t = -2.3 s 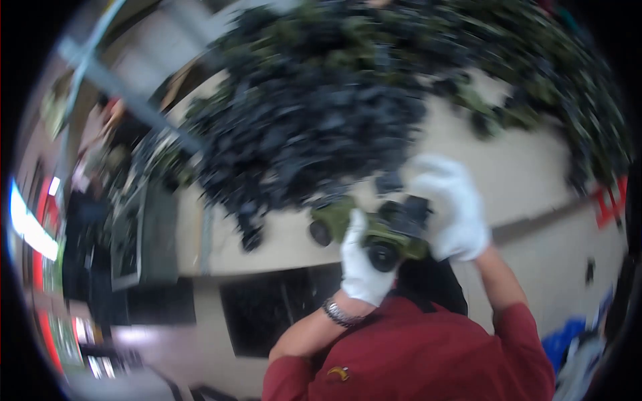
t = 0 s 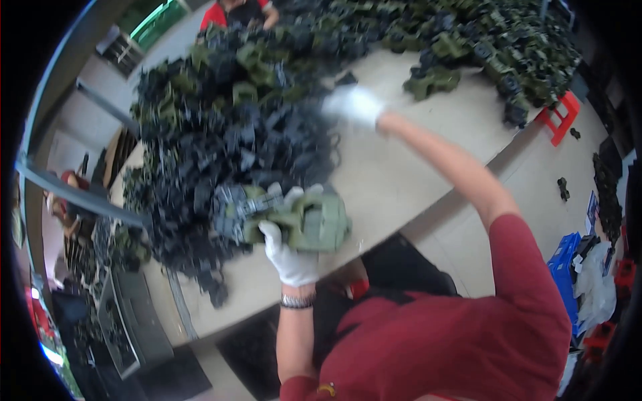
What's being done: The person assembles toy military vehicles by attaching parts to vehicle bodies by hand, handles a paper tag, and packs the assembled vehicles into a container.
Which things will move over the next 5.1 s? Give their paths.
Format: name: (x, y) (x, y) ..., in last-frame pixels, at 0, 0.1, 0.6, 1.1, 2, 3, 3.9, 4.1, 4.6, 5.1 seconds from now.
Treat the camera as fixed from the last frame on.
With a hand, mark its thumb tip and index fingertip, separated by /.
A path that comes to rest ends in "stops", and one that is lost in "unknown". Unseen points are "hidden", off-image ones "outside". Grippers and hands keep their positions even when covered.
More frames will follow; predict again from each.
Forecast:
green toy jeep: (284, 219) (273, 227) (300, 258) (310, 253) (289, 246) (311, 258) hidden hidden hidden hidden
black plastic seat part: (346, 80) (346, 80) (355, 102) (374, 150) (347, 243) (328, 237) hidden hidden hidden hidden
green toy jeep: hidden hidden hidden hidden hidden hidden hidden hidden (323, 43) (366, 80)
left hand: (259, 227)/(280, 185) (247, 233)/(267, 196) (281, 263)/(302, 237) (286, 251)/(306, 227) (296, 243)/(288, 229) (292, 251)/(314, 227) (188, 296)/(189, 290) (203, 307)/(199, 303) (237, 294)/(235, 288) (283, 291)/(280, 286)
right hand: (330, 118)/(329, 113) (332, 81)/(328, 72) (362, 105)/(357, 98) (380, 155)/(359, 134) (349, 263)/(330, 217) (331, 283)/(323, 242) (337, 65)/(330, 29) (332, 65)/(330, 34) (347, 75)/(342, 49) (395, 111)/(388, 83)

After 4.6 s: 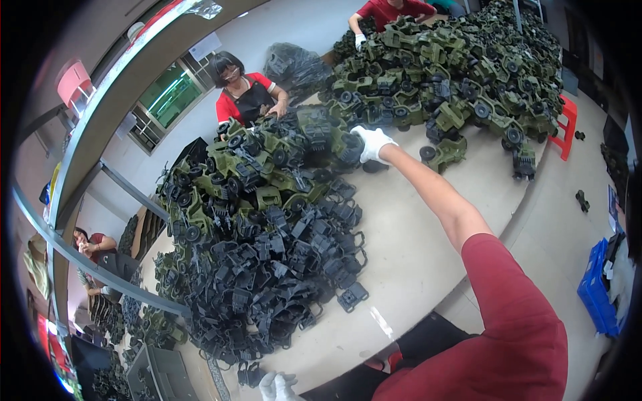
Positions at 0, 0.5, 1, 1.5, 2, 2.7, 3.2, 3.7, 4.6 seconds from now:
green toy jeep: hidden (393, 171) (404, 204) (407, 210) (387, 208) (215, 384) (156, 351) hidden hidden
green toy jeep: (336, 140) (383, 191) (395, 261) (401, 270) (401, 270) (392, 257) (392, 224) (357, 398) (319, 366)
left hand: (278, 377)/(275, 371) (320, 374)/(318, 369) (374, 362)/(369, 356) (376, 363)/(373, 356) (382, 360)/(371, 344) (186, 380)/(200, 368) (217, 365)/(220, 362) (318, 359)/(390, 361) (313, 370)/(318, 333)
right hand: (363, 160)/(354, 132) (412, 194)/(403, 166) (427, 231)/(407, 209) (434, 235)/(423, 208) (437, 229)/(420, 231) (411, 263)/(403, 219) (416, 238)/(411, 207) (405, 368)/(388, 376) (360, 224)/(355, 212)

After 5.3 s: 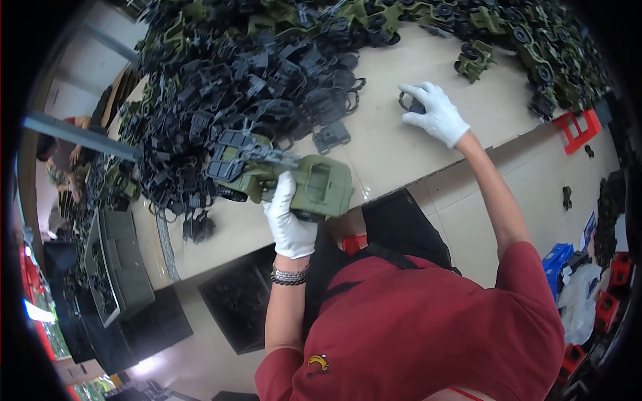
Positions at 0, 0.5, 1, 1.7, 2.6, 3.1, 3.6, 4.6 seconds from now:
green toy jeep: (281, 178) (281, 196) (291, 180) (251, 227) (400, 68) hidden hidden hidden
black plastic seat part: (412, 102) (370, 176) (389, 175) (274, 194) hidden hidden hidden hidden
black plastic crate: (239, 306) (239, 306) (239, 306) (239, 306) (241, 307) (254, 310) (275, 338) (273, 325)
left hand: (283, 176)/(284, 159) (327, 169)/(319, 155) (326, 187)/(286, 167) (266, 169)/(278, 152) (279, 270)/(267, 274) (295, 305)/(295, 303) (272, 328)/(282, 329) (291, 298)/(286, 301)
right hand: (407, 122)/(402, 89) (364, 201)/(353, 146) (386, 193)/(375, 145) (282, 232)/(259, 167) (405, 67)/(417, 56) (322, 131)/(307, 124) (304, 171)/(292, 168) (303, 234)/(280, 222)

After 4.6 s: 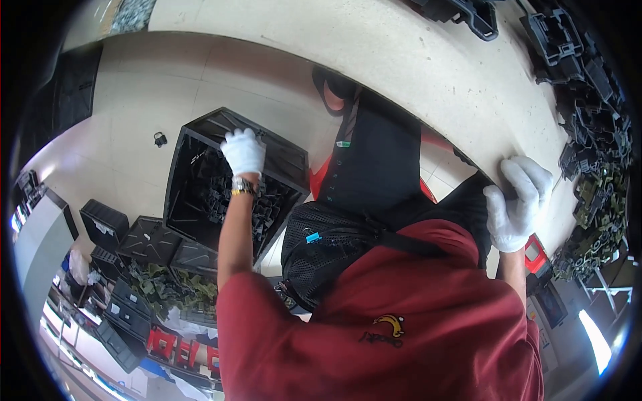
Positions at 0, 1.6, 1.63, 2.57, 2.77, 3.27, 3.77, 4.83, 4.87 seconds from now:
black plastic crate: (233, 185) (220, 218) stops
left hand: (259, 143)/(247, 140) (250, 122)/(248, 116) (247, 111)/(248, 105) unknown
right hand: (486, 185)/(507, 162) (489, 171)/(504, 157) (490, 170)/(505, 156) (570, 323)/(601, 275) (590, 301)/(599, 286) unknown

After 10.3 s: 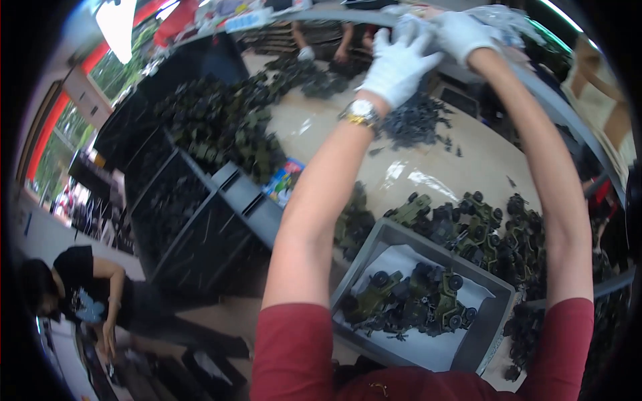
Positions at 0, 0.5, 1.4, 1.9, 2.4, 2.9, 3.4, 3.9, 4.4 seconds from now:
white paper tag: (413, 32) (407, 45) hidden hidden hidden hidden hidden hidden hidden
bunch of green toy jeeps: (476, 229) (476, 229) (476, 229) (476, 229) (476, 229) (485, 236) (489, 231) (445, 190) (431, 201)
green toy jeep: hidden hidden hidden hidden hidden hidden (543, 229) (543, 229) (521, 221)
left hand: (411, 65)/(436, 55) (361, 128)/(381, 115) (436, 320)/(440, 314) (529, 346)/(533, 345) (507, 326)/(513, 322) (506, 288)/(509, 289) (500, 272)/(499, 271) (459, 208)/(460, 206) (461, 243)/(468, 235)
right hand: (428, 30)/(429, 30) (430, 31)/(434, 24) (528, 368)/(529, 365) (498, 395)/(510, 390) (513, 360)/(519, 352) (533, 252)/(544, 256) (517, 252)/(534, 246) (494, 201)/(495, 191) (509, 220)/(510, 218)

